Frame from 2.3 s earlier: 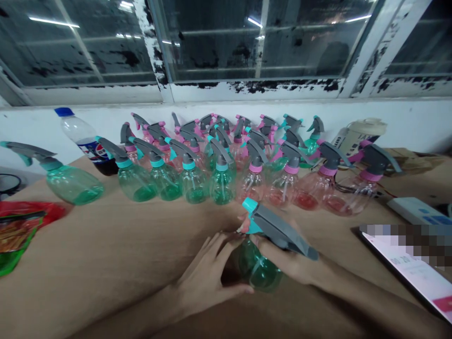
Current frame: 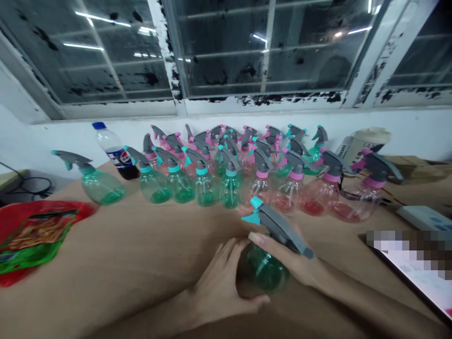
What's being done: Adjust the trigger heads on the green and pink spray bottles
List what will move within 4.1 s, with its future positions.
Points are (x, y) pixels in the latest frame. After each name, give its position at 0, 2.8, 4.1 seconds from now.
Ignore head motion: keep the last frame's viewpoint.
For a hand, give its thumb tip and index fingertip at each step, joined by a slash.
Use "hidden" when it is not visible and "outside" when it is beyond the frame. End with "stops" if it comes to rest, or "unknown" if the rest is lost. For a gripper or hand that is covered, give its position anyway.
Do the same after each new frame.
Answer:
green spray bottle with grey trigger head: (266, 254) (125, 179) (125, 179)
green spray bottle with grey trigger head: (152, 181) (137, 206) (308, 265)
left hand: (261, 299)/(254, 241) (151, 210)/(131, 206) (266, 265)/(259, 247)
right hand: (251, 237)/(244, 216) (298, 301)/(289, 289) (292, 248)/(285, 226)

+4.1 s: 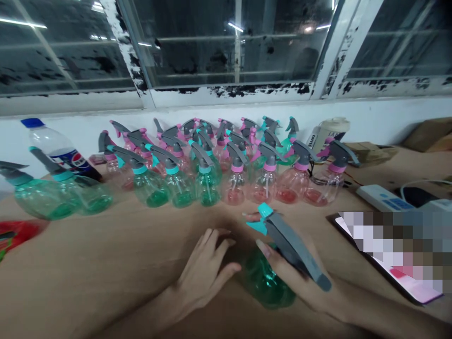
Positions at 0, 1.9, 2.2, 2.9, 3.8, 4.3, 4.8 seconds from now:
green spray bottle with grey trigger head: (274, 267) (265, 244) (266, 238) hidden (270, 237) (270, 239) (267, 242)
left hand: (242, 265)/(237, 246) (228, 244)/(226, 224) stops
right hand: (263, 247)/(255, 226) (260, 228)/(249, 216) (259, 220)/(250, 211) unknown

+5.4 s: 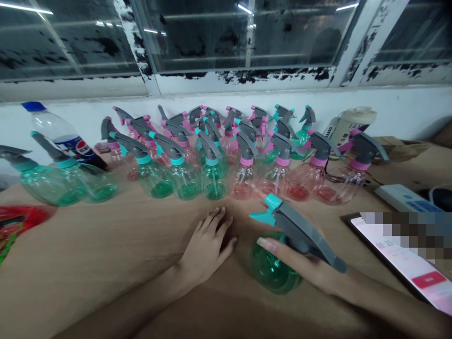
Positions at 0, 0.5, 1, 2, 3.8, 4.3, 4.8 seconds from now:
green spray bottle with grey trigger head: (279, 254) (276, 254) (278, 263) (105, 241) (115, 174) stops
green spray bottle with grey trigger head: (153, 173) (153, 173) (153, 173) (153, 173) (143, 187) (227, 241) (282, 242)
left hand: (232, 240)/(231, 220) (232, 239)/(232, 220) (233, 239)/(233, 221) (123, 252)/(116, 233) (154, 192)/(142, 190) (229, 267)/(210, 239) (297, 284)/(259, 230)
right hand: (263, 241)/(258, 212) (265, 236)/(258, 227) (259, 233)/(260, 230) (176, 291)/(183, 223) (245, 261)/(243, 259) (261, 277)/(256, 211) (269, 225)/(274, 201)

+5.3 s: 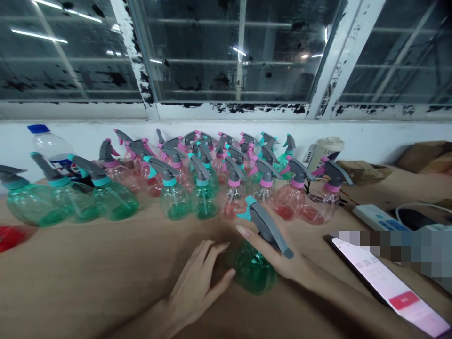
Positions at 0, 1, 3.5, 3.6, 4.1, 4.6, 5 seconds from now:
green spray bottle with grey trigger head: (257, 256) (258, 254) (255, 274) stops
right hand: (243, 229)/(248, 223) (252, 233)/(256, 233) (247, 259)/(234, 234) (247, 259)/(235, 235) unknown

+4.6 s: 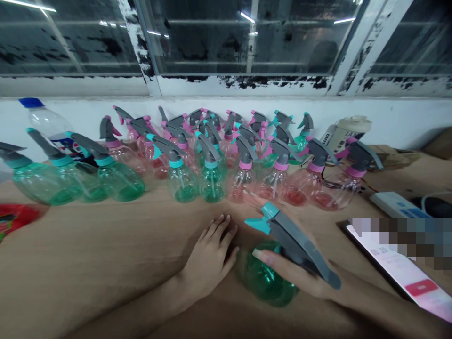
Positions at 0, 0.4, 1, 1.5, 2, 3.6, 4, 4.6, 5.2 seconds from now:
green spray bottle with grey trigger head: (275, 264) (274, 263) (272, 267) (237, 279) (152, 257) (146, 176) stops
green spray bottle with grey trigger head: (182, 176) (182, 176) (182, 176) (182, 176) (182, 176) (182, 176) (177, 184) (217, 259) (273, 255)
left hand: (234, 248)/(236, 228) (234, 249)/(236, 229) (235, 250)/(238, 231) (259, 331)/(239, 257) (158, 281)/(138, 242) (186, 180)/(159, 168) (186, 186)/(164, 180) (223, 280)/(197, 260) (290, 293)/(251, 242)
right hand: (260, 250)/(249, 202) (258, 244)/(251, 236) (257, 255)/(247, 216) (208, 289)/(210, 233) (193, 316)/(191, 257) unknown

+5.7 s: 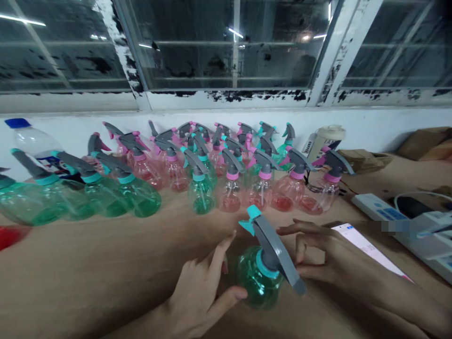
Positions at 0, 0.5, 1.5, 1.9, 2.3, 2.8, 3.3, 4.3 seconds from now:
green spray bottle with grey trigger head: (261, 269) (267, 273) (254, 260) (263, 261) (263, 260) (262, 259) (258, 249) (254, 250)
left hand: (240, 291)/(233, 237) (251, 308)/(244, 257) (243, 289)/(241, 257) (244, 289)/(241, 259) (244, 286)/(242, 260) (245, 287)/(242, 260) (224, 250)/(223, 234) (221, 248)/(223, 228)
right hand: (289, 271)/(293, 268) (299, 306)/(275, 225) (247, 235)/(245, 230) unknown

